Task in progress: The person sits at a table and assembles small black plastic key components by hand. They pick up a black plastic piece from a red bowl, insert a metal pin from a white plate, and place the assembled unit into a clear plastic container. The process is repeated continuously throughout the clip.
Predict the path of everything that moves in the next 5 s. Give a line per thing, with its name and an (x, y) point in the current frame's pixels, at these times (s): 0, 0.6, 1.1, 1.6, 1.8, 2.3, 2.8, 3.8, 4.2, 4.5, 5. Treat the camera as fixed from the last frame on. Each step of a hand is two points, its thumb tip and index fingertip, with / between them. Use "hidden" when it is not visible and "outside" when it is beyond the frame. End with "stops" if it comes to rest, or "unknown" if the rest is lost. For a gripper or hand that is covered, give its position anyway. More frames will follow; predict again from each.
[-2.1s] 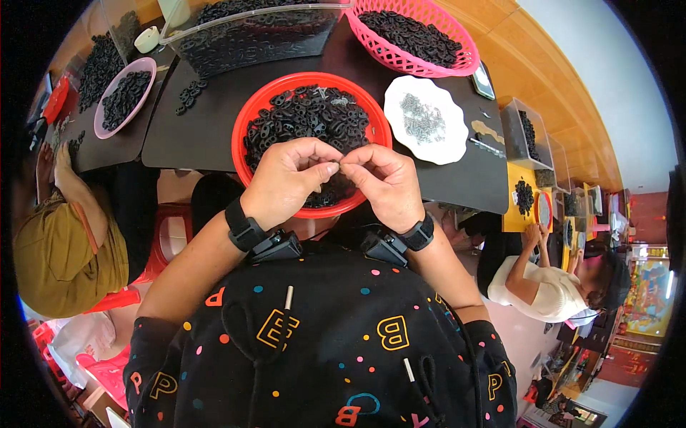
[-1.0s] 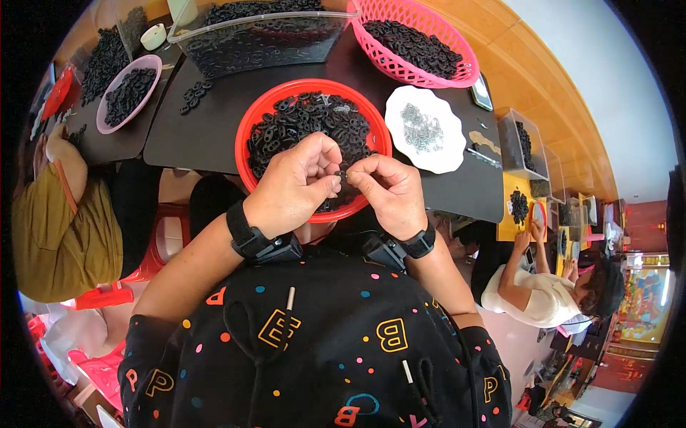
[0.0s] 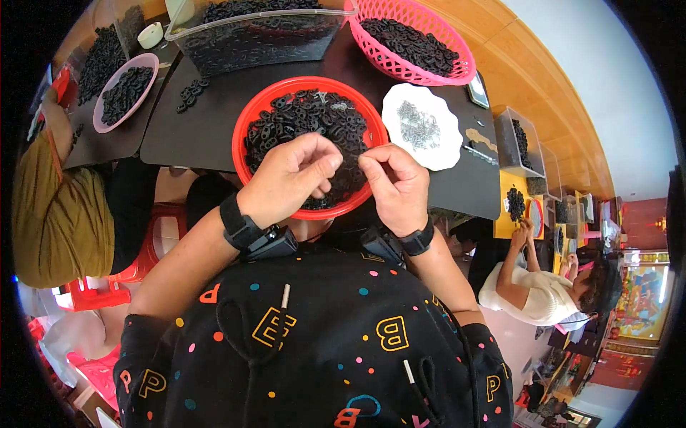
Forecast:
black plastic oval piece: hidden (342, 161) (359, 156) (367, 159) (373, 154) (345, 168) (341, 166) (348, 172) (363, 164) (355, 167) (352, 168)
small metal pin: hidden hidden (329, 158) (342, 165) (338, 163) (339, 164) (339, 163) (340, 165) (348, 168) (345, 167) (339, 166)
left hand: (334, 160)/(336, 164) (303, 140)/(304, 149) (319, 156)/(324, 160) (330, 160)/(336, 165) (328, 159)/(334, 164) (334, 159)/(341, 163) (331, 159)/(339, 162) (331, 159)/(338, 164) (336, 164)/(338, 173) (336, 165)/(335, 173) (327, 161)/(331, 170)
right hand: (363, 162)/(363, 164) (352, 167)/(351, 156) (364, 157)/(360, 141) (373, 161)/(367, 152) (378, 164)/(378, 157) (352, 175)/(350, 160) (344, 176)/(345, 157) (348, 183)/(351, 166) (362, 175)/(363, 157) (350, 180)/(354, 156) (348, 177)/(352, 166)

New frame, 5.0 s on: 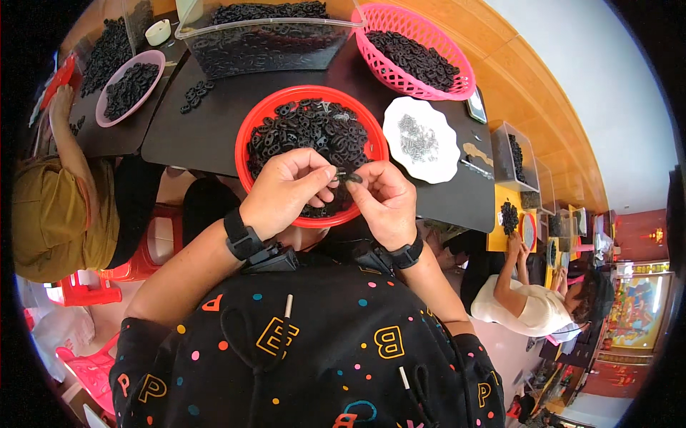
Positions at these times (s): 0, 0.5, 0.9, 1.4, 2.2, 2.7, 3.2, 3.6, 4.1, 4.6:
black plastic oval piece: (354, 178) (340, 179) (340, 181) (345, 179) (357, 182) (350, 187) (346, 186) (345, 186) (346, 179) (347, 175)
left hand: (330, 170)/(334, 178) (325, 168)/(333, 174) (328, 172)/(334, 177) (333, 172)/(339, 178) (331, 175)/(334, 184) (336, 179)/(337, 188) (334, 183)/(336, 191) (331, 181)/(338, 186) (331, 178)/(338, 181) (335, 175)/(342, 176)
right hand: (349, 186)/(354, 176) (349, 189)/(344, 170) (345, 191)/(342, 169) (347, 191)/(345, 167) (350, 194)/(355, 171) (348, 199)/(350, 176) (345, 197)/(343, 176) (346, 197)/(345, 172) (347, 189)/(344, 165) (346, 189)/(346, 161)

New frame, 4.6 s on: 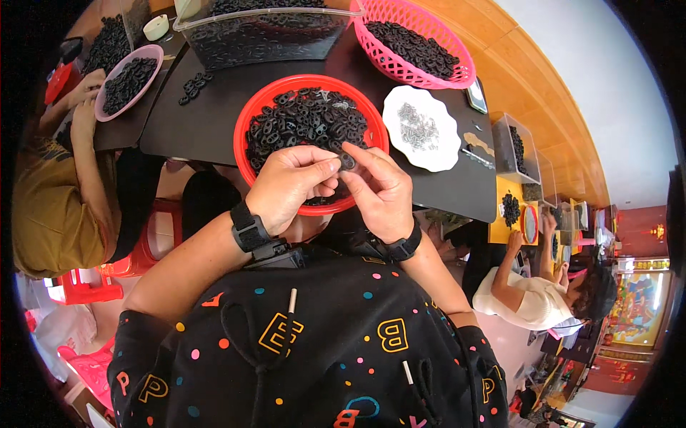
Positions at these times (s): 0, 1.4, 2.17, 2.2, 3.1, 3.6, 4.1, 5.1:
black plastic oval piece: (346, 162) (345, 170) (345, 173) (345, 173) (342, 175) (341, 175) (348, 183) hidden
left hand: (334, 162)/(341, 164) (338, 168)/(337, 174) (338, 169)/(339, 179) (338, 169)/(340, 179) (333, 168)/(336, 175) (334, 171)/(335, 183) (315, 155)/(323, 159) (297, 195)/(295, 183)
right hand: (346, 176)/(345, 148) (342, 184)/(345, 148) (342, 187)/(342, 154) (342, 188)/(341, 154) (338, 184)/(342, 165) (342, 182)/(343, 171) (347, 195)/(344, 183) (379, 134)/(376, 130)

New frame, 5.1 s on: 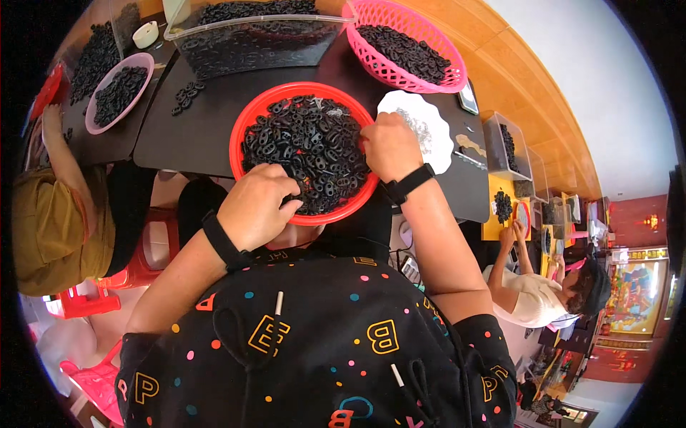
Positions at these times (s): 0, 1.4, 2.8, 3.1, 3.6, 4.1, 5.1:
left hand: (295, 205)/(292, 193) (327, 183)/(330, 180) (327, 186)/(331, 180) (326, 187)/(330, 179) (322, 188)/(329, 184) (322, 192)/(325, 190) (319, 189)/(317, 184)
right hand: (373, 141)/(369, 136) (338, 192)/(341, 188) (338, 189)/(340, 187) (337, 187)/(336, 186) (334, 189)/(334, 186) (335, 192)/(338, 194) (351, 181)/(348, 186)

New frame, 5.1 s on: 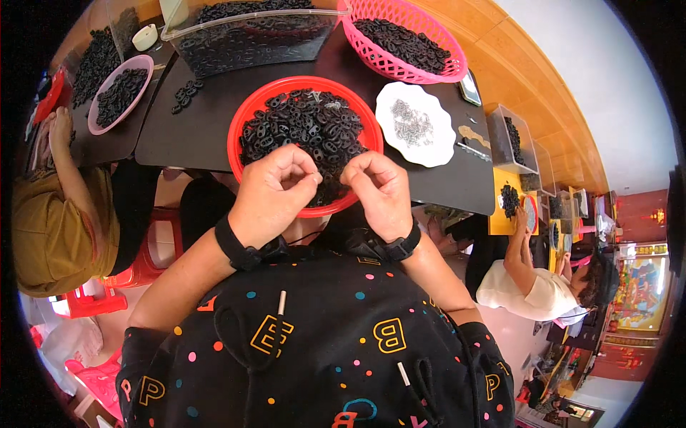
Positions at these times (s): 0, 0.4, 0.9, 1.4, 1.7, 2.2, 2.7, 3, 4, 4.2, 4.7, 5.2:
small metal pin: (322, 178) (297, 151) (309, 176) (306, 171) (306, 172) (309, 176) (311, 177) (318, 171) hidden hidden hidden hidden
small black plastic part: hidden hidden hidden hidden hidden hidden (325, 173) (332, 167) (337, 169) (369, 161) (372, 170) (379, 169)
left hand: (317, 180)/(314, 175) (289, 153)/(293, 148) (300, 177)/(302, 174) (299, 176)/(301, 171) (295, 177)/(296, 173) (300, 180)/(302, 175) (303, 180)/(303, 176) (308, 177)/(310, 174) (312, 173)/(313, 175) (296, 160)/(303, 165) (305, 169)/(312, 170) (326, 195)/(319, 194)
right hand: (349, 172)/(347, 176) (363, 166)/(363, 162) (371, 151)/(369, 143) (351, 170)/(353, 167) (349, 171)/(352, 167) (332, 192)/(329, 187) (334, 175)/(334, 173) (336, 173)/(334, 162) (344, 169)/(344, 168) (376, 159)/(375, 157) (379, 166)/(379, 168) (385, 164)/(385, 165)

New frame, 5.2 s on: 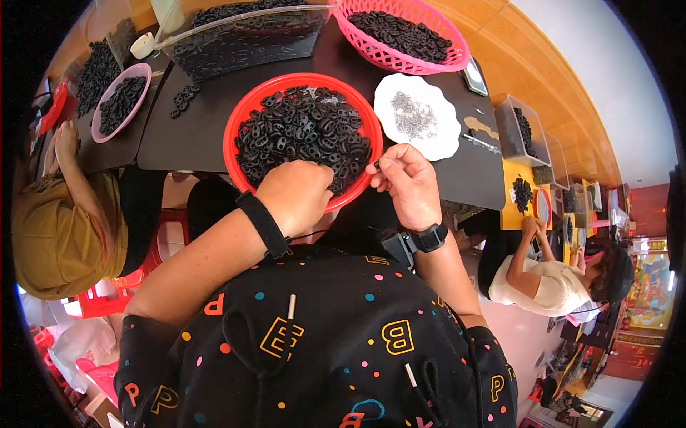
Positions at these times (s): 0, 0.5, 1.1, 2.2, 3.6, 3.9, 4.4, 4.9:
small black plastic part: (377, 165) (373, 166) (370, 168) (369, 176) (344, 164) (346, 165) (361, 162) (368, 161)
black plastic oval piece: hidden (296, 166) (273, 164) (298, 179) (290, 154) (278, 140) hidden hidden
left hand: (325, 193)/(318, 192) (306, 172)/(303, 168) (285, 170)/(284, 169) (300, 184)/(300, 178) (288, 147)/(293, 149) (273, 143)/(280, 138) (266, 140)/(277, 132) (275, 143)/(285, 131)
right hand: (384, 159)/(384, 160) (379, 163)/(375, 164) (372, 169)/(371, 171) (372, 174)/(370, 176) (345, 170)/(346, 167) (347, 170)/(348, 165) (362, 167)/(362, 165) (372, 164)/(369, 163)

